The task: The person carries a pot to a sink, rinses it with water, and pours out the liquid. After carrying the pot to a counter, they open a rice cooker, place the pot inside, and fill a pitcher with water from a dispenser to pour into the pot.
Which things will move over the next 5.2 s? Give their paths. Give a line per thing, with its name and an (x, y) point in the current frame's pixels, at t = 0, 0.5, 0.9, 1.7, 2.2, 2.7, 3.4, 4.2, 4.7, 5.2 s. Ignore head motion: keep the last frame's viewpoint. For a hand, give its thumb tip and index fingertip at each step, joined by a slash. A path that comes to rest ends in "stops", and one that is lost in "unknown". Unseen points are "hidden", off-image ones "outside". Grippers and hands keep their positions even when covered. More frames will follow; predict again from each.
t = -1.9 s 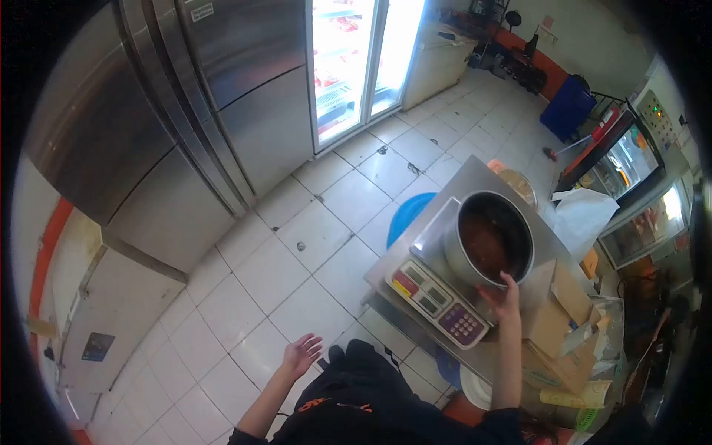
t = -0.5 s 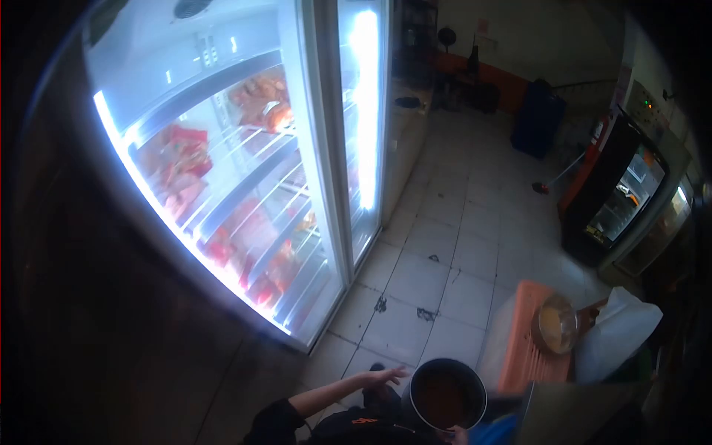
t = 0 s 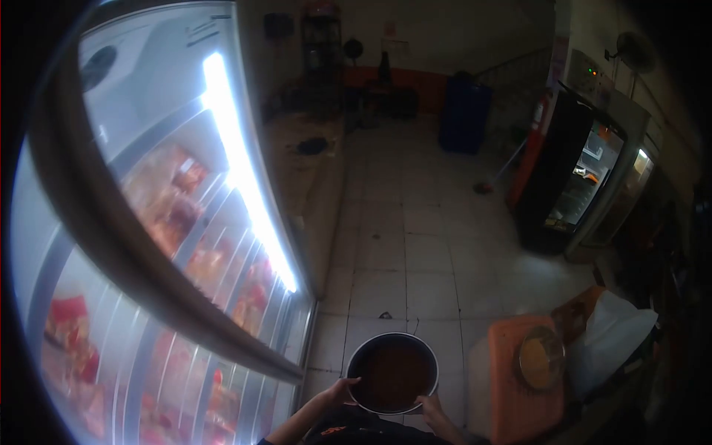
round metal rice cooker pot: (392, 374) (401, 248) (407, 192) (393, 137) (369, 108) (341, 93) (315, 110) stops
left hand: (360, 378)/(365, 382) (372, 246)/(376, 244) (390, 180)/(391, 178) (380, 117)/(379, 117) (361, 104)/(358, 105) (338, 90)/(335, 91) (318, 107)/(314, 108) (325, 103)/(324, 107) (305, 85)/(302, 86) (297, 88)/(295, 88)
right hand: (415, 396)/(423, 381) (412, 263)/(413, 248) (414, 192)/(415, 191) (402, 148)/(402, 149) (377, 101)/(377, 103) (350, 87)/(349, 89) (319, 101)/(317, 101) (305, 90)/(303, 89) (304, 89)/(304, 88) (296, 99)/(291, 96)

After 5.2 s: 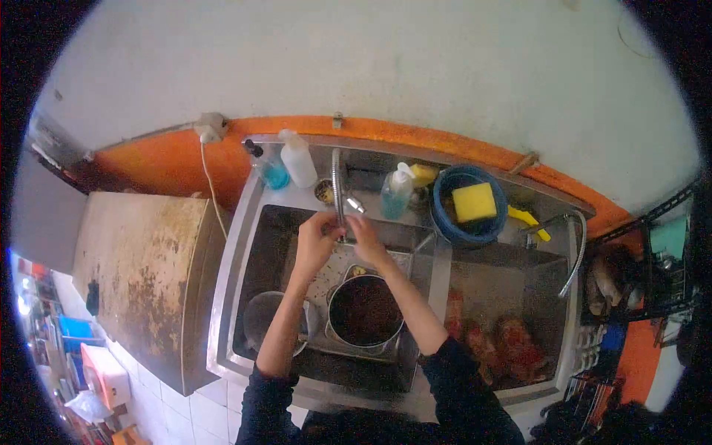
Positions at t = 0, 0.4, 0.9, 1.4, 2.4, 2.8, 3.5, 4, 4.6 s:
left hand: (340, 228)/(336, 216) (325, 235)/(325, 226) (270, 246)/(269, 244) (255, 237)/(253, 234) outside/(295, 441) outside (265, 439)/(271, 432) (310, 392)/(312, 386) (338, 325)/(324, 308)
right hand: (355, 229)/(351, 204) (358, 248)/(353, 233) (250, 414)/(252, 396) outside (410, 443)/(410, 444) outside (375, 434)/(375, 428) (360, 354)/(357, 342) (360, 285)/(366, 279)

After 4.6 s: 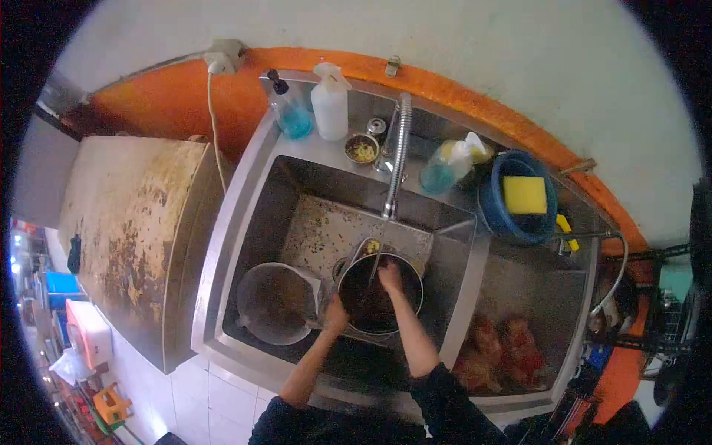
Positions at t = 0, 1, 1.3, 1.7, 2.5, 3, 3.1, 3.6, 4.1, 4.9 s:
right hand: (378, 264)/(383, 257) (352, 293)/(348, 280) (371, 283)/(372, 271) (371, 266)/(375, 265) (369, 283)/(371, 276) (381, 274)/(386, 267) (378, 279)/(387, 271) (358, 272)/(364, 266) (362, 299)/(357, 283) (365, 268)/(374, 264)

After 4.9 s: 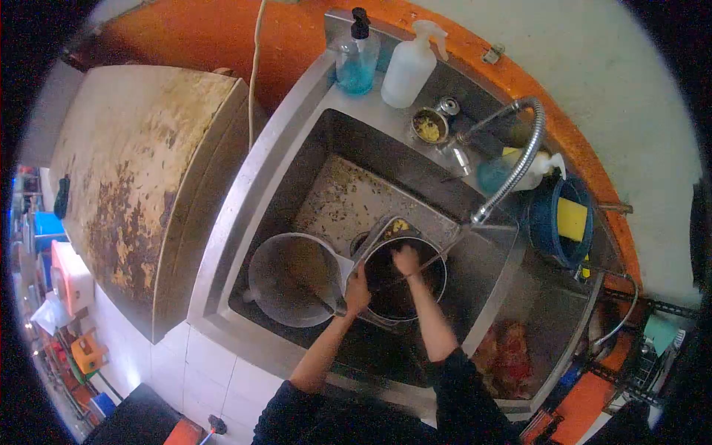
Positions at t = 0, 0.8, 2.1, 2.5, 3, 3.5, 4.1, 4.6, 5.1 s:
right hand: (390, 249)/(399, 246) (388, 259)/(397, 244) (378, 254)/(386, 246) (375, 283)/(372, 272) (390, 272)/(402, 258) (402, 262)/(407, 246) (402, 244)/(410, 238) (374, 288)/(372, 272) (388, 264)/(404, 252)

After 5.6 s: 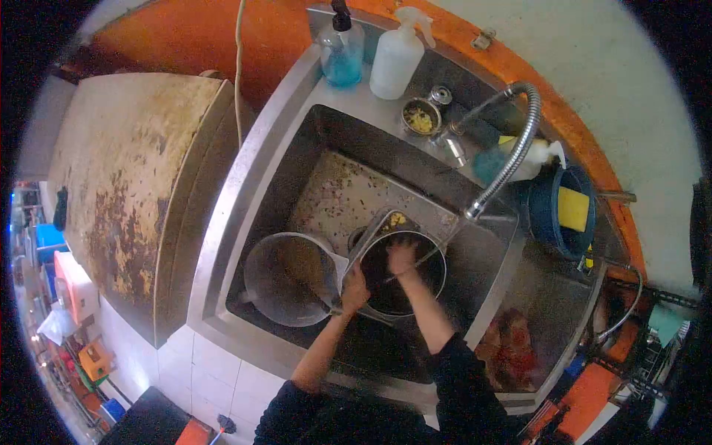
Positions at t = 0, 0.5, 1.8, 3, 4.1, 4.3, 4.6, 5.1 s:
right hand: (387, 254)/(391, 237) (380, 274)/(411, 265) (376, 260)/(380, 248) (394, 252)/(396, 241) (399, 263)/(412, 249) (390, 270)/(409, 261) (369, 261)/(387, 256) (409, 261)/(411, 252)

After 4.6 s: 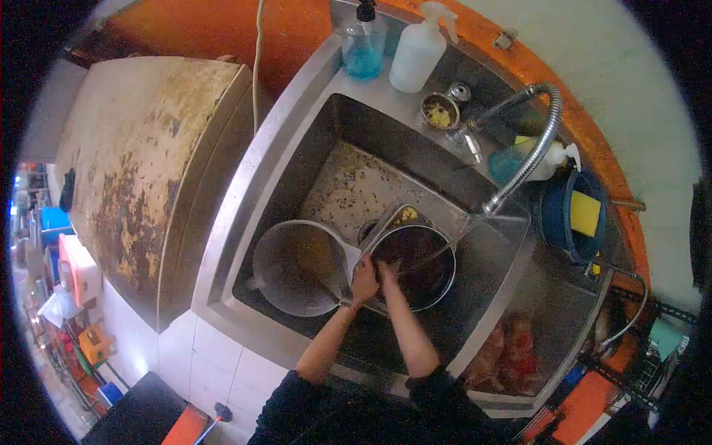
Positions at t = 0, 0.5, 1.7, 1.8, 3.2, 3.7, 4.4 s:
right hand: (379, 254)/(397, 250) (419, 256)/(421, 248) (390, 253)/(391, 248) (401, 245)/(403, 233) (395, 255)/(395, 247) (393, 272)/(396, 265) (406, 265)/(402, 262)

